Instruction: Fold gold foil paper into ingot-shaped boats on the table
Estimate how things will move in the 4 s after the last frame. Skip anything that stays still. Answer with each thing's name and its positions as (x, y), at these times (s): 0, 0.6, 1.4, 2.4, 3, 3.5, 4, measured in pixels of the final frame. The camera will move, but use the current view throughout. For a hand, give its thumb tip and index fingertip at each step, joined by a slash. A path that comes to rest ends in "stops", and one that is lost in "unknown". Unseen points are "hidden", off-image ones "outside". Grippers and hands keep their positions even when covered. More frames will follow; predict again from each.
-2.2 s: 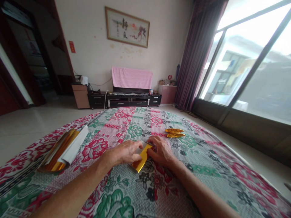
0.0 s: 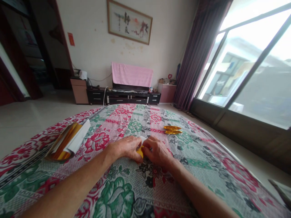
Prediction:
gold foil sheet with white backing: (141, 149) (140, 150) (146, 143) (146, 142) (146, 141) stops
left hand: (141, 162)/(140, 148) (134, 161)/(138, 148) (141, 152)/(142, 144) (137, 153)/(141, 154) (139, 149)/(142, 152) (139, 150)/(144, 152) (142, 154)/(143, 156)
right hand: (146, 147)/(145, 149) (142, 150)/(141, 151) (151, 153)/(146, 152) (151, 151)/(146, 152) (149, 154)/(146, 155) (152, 155)/(145, 154) (151, 152)/(146, 154)

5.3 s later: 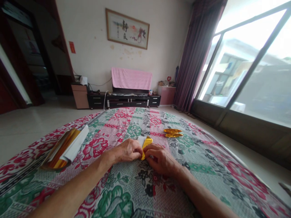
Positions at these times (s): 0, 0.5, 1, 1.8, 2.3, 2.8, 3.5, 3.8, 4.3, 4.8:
left hand: (140, 156)/(143, 159) (138, 155)/(142, 157) (141, 156)/(151, 145) (141, 157)/(146, 148) stops
right hand: (150, 159)/(146, 160) (149, 157)/(145, 159) (149, 158)/(146, 160) (148, 156)/(147, 159) (148, 156)/(146, 158) (148, 155)/(146, 158) (145, 151)/(145, 155) stops

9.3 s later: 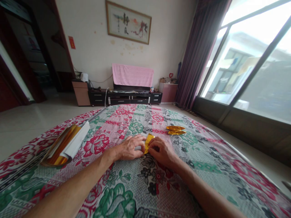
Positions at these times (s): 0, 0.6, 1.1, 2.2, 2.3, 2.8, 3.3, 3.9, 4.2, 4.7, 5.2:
left hand: (142, 154)/(144, 153) (141, 154)/(143, 153) (141, 154)/(144, 153) (142, 154)/(144, 153) (142, 154)/(144, 153) (136, 152)/(145, 150) (129, 146)/(142, 139) (133, 140)/(139, 133) (137, 140)/(138, 142) (140, 142)/(140, 146) (148, 151)/(141, 147)
right hand: (150, 149)/(150, 152) (152, 148)/(148, 151) (151, 149)/(147, 150) (153, 145)/(148, 146) (152, 144)/(148, 145) (154, 141)/(152, 143) (155, 145)/(152, 135) (155, 145)/(152, 135) (155, 138)/(151, 140) (156, 146)/(153, 146) (159, 149)/(158, 150)

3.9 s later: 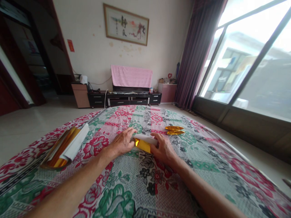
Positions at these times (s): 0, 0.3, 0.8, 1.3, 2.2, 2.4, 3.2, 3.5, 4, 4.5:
gold foil sheet with white backing: (144, 143) (145, 145) (146, 148) stops
left hand: (132, 141)/(138, 134) (136, 141)/(137, 143) (139, 143)/(139, 146) (147, 151)/(141, 147) (145, 150)/(141, 148) (145, 150)/(141, 149) (143, 156)/(144, 155) (142, 158)/(145, 157) (142, 157)/(145, 158) (139, 156)/(143, 157)
right hand: (154, 145)/(151, 135) (153, 139)/(150, 140) (155, 147)/(152, 147) (157, 149)/(157, 150) (150, 160)/(146, 163) (149, 159)/(149, 164) (152, 161)/(146, 161) (152, 160)/(147, 162) (149, 161)/(145, 162) (148, 160)/(148, 164)

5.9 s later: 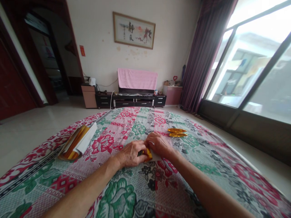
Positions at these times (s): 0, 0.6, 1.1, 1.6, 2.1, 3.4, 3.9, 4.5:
gold foil sheet with white backing: (150, 153) (149, 150) (150, 149) (151, 147) stops
left hand: (148, 157)/(148, 156) (142, 159)/(149, 157) (141, 158)/(150, 154) (145, 157)/(148, 158) (147, 155)/(148, 156) (148, 152)/(148, 155) stops
right hand: (149, 142)/(149, 147) (155, 162)/(149, 159) (155, 160)/(150, 162) unknown

